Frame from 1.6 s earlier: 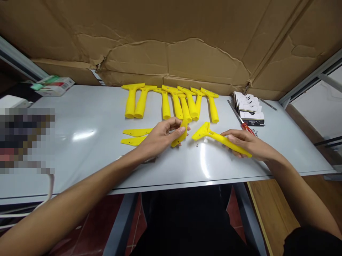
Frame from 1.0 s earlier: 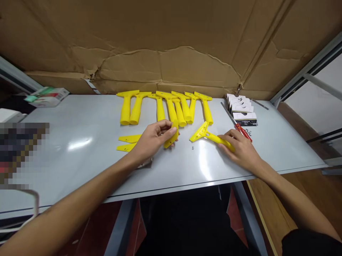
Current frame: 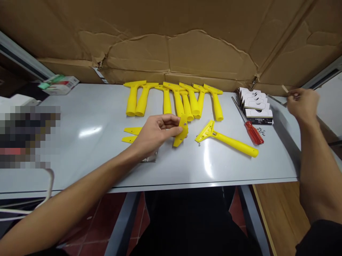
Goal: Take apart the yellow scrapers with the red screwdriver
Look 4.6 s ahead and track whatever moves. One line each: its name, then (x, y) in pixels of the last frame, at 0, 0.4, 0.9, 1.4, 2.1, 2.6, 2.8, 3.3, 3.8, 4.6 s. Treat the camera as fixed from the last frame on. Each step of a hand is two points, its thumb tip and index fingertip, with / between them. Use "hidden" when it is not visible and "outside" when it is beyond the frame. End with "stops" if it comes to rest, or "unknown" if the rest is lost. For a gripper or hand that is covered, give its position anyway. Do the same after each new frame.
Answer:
yellow clamp plate: (181, 132) (185, 136) (185, 136) (187, 134) (186, 133) (177, 123) (173, 122) (180, 125) (196, 152) (198, 153)
thin metal tool: (286, 91) (197, 132) (197, 134) (199, 136) (198, 134) (208, 147) (209, 145) (232, 125) (209, 142) (275, 101)
small metal screw: hidden (189, 130) (189, 131) (190, 134) (189, 131) (200, 147) (201, 146) (210, 144) stops
left hand: (191, 129)/(182, 125) (194, 134)/(183, 133) (191, 134)/(182, 135) (191, 134)/(189, 135) (192, 131)/(186, 132) (181, 121)/(182, 115) (182, 124)/(181, 111) (186, 129)/(185, 119) (194, 155)/(201, 151) (195, 156)/(205, 154)
right hand: (288, 96)/(286, 94) (206, 139)/(195, 133) (210, 140)/(196, 135) (209, 142)/(198, 137) (205, 140)/(196, 134) (218, 145)/(210, 146) (223, 140)/(213, 141) (238, 129)/(231, 129) (216, 143)/(210, 142) (272, 107)/(273, 105)

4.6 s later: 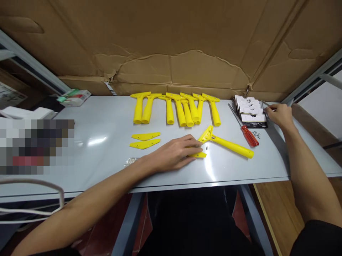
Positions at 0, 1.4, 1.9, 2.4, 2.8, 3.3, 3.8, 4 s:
yellow scraper handle: (226, 144) (226, 144) (226, 144) (226, 144) (226, 144) (226, 144) (224, 137) (235, 134)
steel scraper blade: (131, 162) (137, 169) (148, 169) (205, 159) (235, 153) (273, 139) (276, 144) (276, 144)
left hand: (196, 158)/(205, 156) (137, 169)/(137, 164) (144, 168)/(143, 169) (192, 152)/(192, 155) (208, 151)/(208, 147) (184, 147)/(185, 144) (186, 148)/(190, 144) (196, 151)/(198, 141)
right hand: (265, 111)/(266, 110) (151, 164)/(147, 160) (158, 167)/(154, 160) (206, 158)/(200, 151) (240, 161)/(238, 159) (273, 143)/(277, 142) (232, 143)/(228, 135) (243, 143)/(237, 135)

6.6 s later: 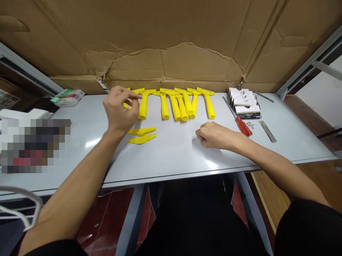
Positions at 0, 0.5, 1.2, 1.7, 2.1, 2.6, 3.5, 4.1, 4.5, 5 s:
yellow scraper handle: (127, 103) (127, 103) (124, 97) (135, 94) (134, 102) (134, 102) (134, 102) (133, 98) (135, 98) (137, 95)
yellow scraper handle: (136, 92) (136, 92) (139, 96) (146, 97) (146, 95) (145, 104) (145, 104) (143, 103) (144, 103) (147, 100)
yellow scraper handle: (144, 104) (144, 104) (147, 104) (153, 102) (154, 94) (154, 104) stops
yellow scraper: (164, 105) (164, 105) (164, 105) (164, 105) (164, 100) (169, 100) (175, 102) (176, 102) (176, 101) (173, 95)
yellow scraper: (174, 105) (174, 105) (174, 105) (174, 105) (175, 104) (181, 100) (186, 105) (185, 99) (185, 101) (183, 97)
yellow scraper: (182, 107) (182, 107) (182, 107) (182, 107) (182, 107) (190, 110) (194, 107) (194, 103) (196, 107) (196, 107)
yellow scraper: (188, 103) (188, 103) (188, 103) (188, 103) (187, 102) (197, 104) (200, 101) (201, 104) stops
yellow scraper: (194, 103) (194, 103) (194, 103) (194, 103) (195, 100) (203, 101) (206, 100) (208, 105) stops
yellow scraper: (209, 103) (209, 103) (209, 103) (209, 103) (205, 95) (213, 99) (215, 99) (213, 104) stops
small metal screw: (193, 139) (192, 140) (251, 122) hidden hidden hidden hidden hidden hidden hidden
small metal screw: (207, 133) (225, 128) (252, 122) hidden hidden hidden hidden hidden hidden hidden
left hand: (135, 99)/(142, 99) (139, 101)/(144, 101) (151, 108)/(146, 100) (156, 107)/(153, 99) (170, 118)/(172, 104) (191, 123)/(195, 111) (181, 120)/(187, 107) (150, 121)/(149, 105) (153, 118)/(151, 100) (157, 118)/(155, 103)
right hand: (208, 140)/(206, 141) (199, 140)/(198, 144) (259, 123)/(255, 123) (247, 113)/(245, 114) (193, 120)/(190, 105) (203, 122)/(198, 113) (199, 119)/(195, 108) (185, 116)/(177, 109) (178, 117)/(173, 113) (177, 110)/(170, 107)

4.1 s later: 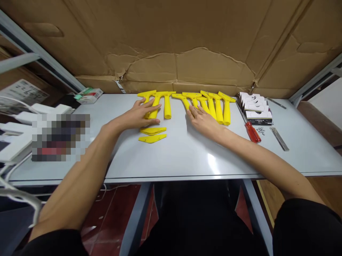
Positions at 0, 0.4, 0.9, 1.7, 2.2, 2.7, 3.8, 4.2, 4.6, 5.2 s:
yellow scraper handle: (147, 99) (149, 98) (151, 96) (152, 98) (151, 104) stops
yellow clamp plate: hidden hidden hidden hidden hidden hidden hidden hidden (155, 123) (141, 117)
yellow scraper: (186, 104) (186, 103) (184, 97) (208, 140) (201, 143) stops
left hand: (161, 121)/(160, 106) (164, 118)/(163, 101) (167, 119)/(166, 104) (166, 119)/(165, 103) (159, 111)/(158, 98) unknown
right hand: (194, 118)/(187, 111) (188, 119)/(183, 114) (187, 111)/(181, 108) (235, 163)/(223, 159) (226, 155)/(218, 153) (222, 117)/(217, 117) (230, 120)/(224, 121) (230, 121)/(224, 121) (230, 121)/(225, 121) (228, 123)/(223, 123)

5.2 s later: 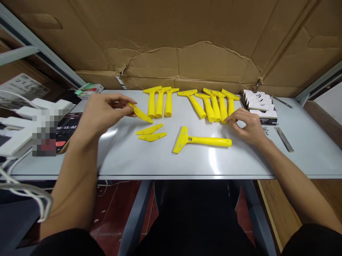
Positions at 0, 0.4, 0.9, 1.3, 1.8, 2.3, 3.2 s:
yellow clamp plate: (141, 114) (153, 122) (157, 121) (153, 122) (156, 121) stops
left hand: (135, 111)/(137, 106) (145, 125)/(144, 123) (151, 127)/(153, 128) (146, 128)/(150, 130) (149, 135)/(152, 132) (158, 119)/(159, 103) (186, 147)/(191, 139)
right hand: (231, 122)/(225, 121) (202, 140)/(197, 140) (162, 136)/(163, 139) (164, 131)/(165, 135) (171, 125)/(168, 128) (172, 113)/(168, 113) (252, 134)/(256, 123)

